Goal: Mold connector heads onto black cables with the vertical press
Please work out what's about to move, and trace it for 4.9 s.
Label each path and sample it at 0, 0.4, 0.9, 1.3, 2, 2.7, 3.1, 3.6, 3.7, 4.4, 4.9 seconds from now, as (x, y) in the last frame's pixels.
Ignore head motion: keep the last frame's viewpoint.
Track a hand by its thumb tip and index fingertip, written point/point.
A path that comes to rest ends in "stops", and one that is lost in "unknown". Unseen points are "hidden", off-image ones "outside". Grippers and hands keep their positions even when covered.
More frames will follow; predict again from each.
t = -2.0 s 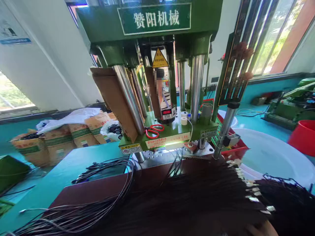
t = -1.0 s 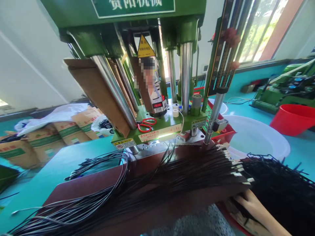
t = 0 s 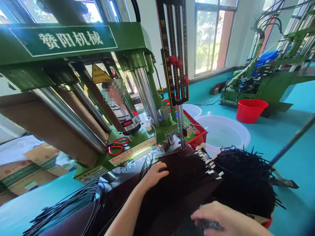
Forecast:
bunch of black cables with bare metal plugs: hidden (191, 158) (169, 204) (177, 201) (181, 197) (129, 196) (181, 191) (173, 191) (161, 186) (173, 190) (177, 190)
left hand: (169, 173)/(168, 175) (166, 182)/(164, 192) (175, 222)/(177, 218) (177, 203)/(187, 214) (182, 197)/(188, 199) (135, 186)/(137, 190) (186, 190)/(193, 190) (177, 188)/(177, 194) (167, 183)/(169, 189) (180, 185)/(177, 192) (185, 187)/(184, 195)

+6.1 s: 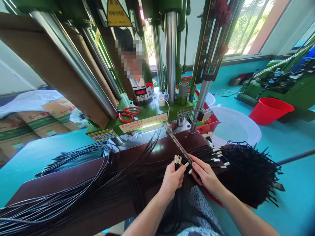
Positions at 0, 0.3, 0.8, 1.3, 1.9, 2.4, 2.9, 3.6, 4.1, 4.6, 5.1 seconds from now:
bunch of black cables with bare metal plugs: (179, 165) (178, 166) (180, 168) (179, 168) (179, 171) (176, 168) (175, 169) (177, 172) (181, 164) (163, 153) (166, 151)
long metal jig bar: (181, 149) (179, 151) (181, 151) (180, 151) (177, 155) (178, 156) (177, 157) (176, 160) (182, 155) (162, 145) (164, 145)
left hand: (187, 163)/(182, 168) (183, 162)/(179, 167) (183, 160)/(178, 165) (173, 156)/(173, 162) (177, 158)/(173, 164) (169, 156)/(166, 161) (167, 154)/(166, 161) (164, 153)/(162, 166) (164, 164)/(164, 160) (141, 149)/(144, 150) (139, 142)/(142, 144)
right hand: (192, 162)/(186, 154) (190, 165)/(184, 156) (191, 164)/(186, 154) (191, 164)/(186, 155) (190, 167)/(183, 157) (190, 166)/(184, 157) (188, 167)/(182, 159) (188, 169)/(181, 160) (194, 163)/(190, 155) (171, 141)/(167, 143) (172, 134)/(171, 135)

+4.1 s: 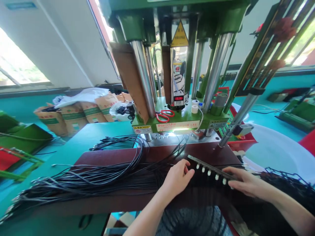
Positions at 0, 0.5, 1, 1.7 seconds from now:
bunch of black cables with bare metal plugs: (208, 177) (187, 160) (190, 159) (190, 159)
long metal jig bar: (209, 168) (187, 152) (189, 152) (189, 152)
left hand: (193, 171)/(192, 167) (172, 149)/(174, 152) (167, 143)/(169, 146) (168, 144)/(169, 147)
right hand: (226, 180)/(219, 170) (198, 150)/(193, 151) (199, 143)/(197, 144) (199, 143)/(197, 145)

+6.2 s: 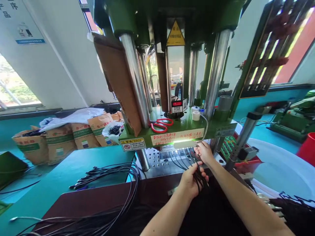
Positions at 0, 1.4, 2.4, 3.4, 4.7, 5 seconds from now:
bunch of black cables with molded heads: (193, 169) (178, 173) stops
left hand: (197, 163)/(201, 162) (183, 164)/(185, 164) (181, 163)/(184, 164) (183, 161)/(184, 166) (184, 162)/(186, 168) (184, 164)/(185, 168)

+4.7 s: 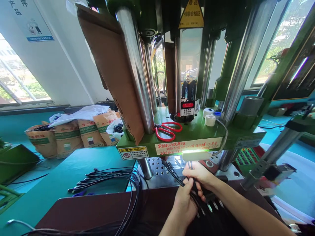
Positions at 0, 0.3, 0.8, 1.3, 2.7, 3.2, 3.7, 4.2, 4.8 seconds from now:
bunch of black cables with bare metal plugs: (213, 209) (213, 209) (213, 209) (213, 209) (190, 174) (190, 172) (189, 170) (189, 171) (190, 177)
long metal jig bar: (211, 198) (211, 198) (211, 198) (195, 201) hidden hidden hidden hidden hidden
bunch of black cables with molded heads: (184, 186) (184, 187) (127, 220) (91, 182) (103, 177) stops
left hand: (194, 176)/(195, 183) (193, 178)/(194, 183) (131, 205)/(133, 226) (98, 165)/(96, 170) (190, 166)/(192, 167) (178, 159)/(174, 155) (172, 159)/(173, 157) (176, 157)/(177, 156) (184, 158)/(184, 158)
right hand: (183, 173)/(186, 176) (182, 176)/(185, 178) (205, 195)/(198, 196) (227, 195)/(219, 194) unknown

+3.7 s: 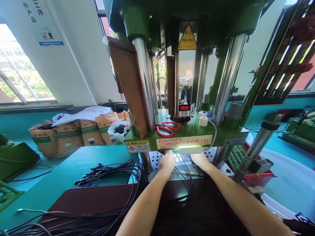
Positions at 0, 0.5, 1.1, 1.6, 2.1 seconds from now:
left hand: (171, 156)/(171, 155) (174, 155)/(175, 154) (181, 156)/(181, 156) (180, 153)/(180, 154) (182, 155)/(180, 153)
right hand: (188, 154)/(189, 152) (186, 152)/(185, 150) (183, 152)/(182, 152) (178, 151)/(180, 150) (182, 157)/(183, 156)

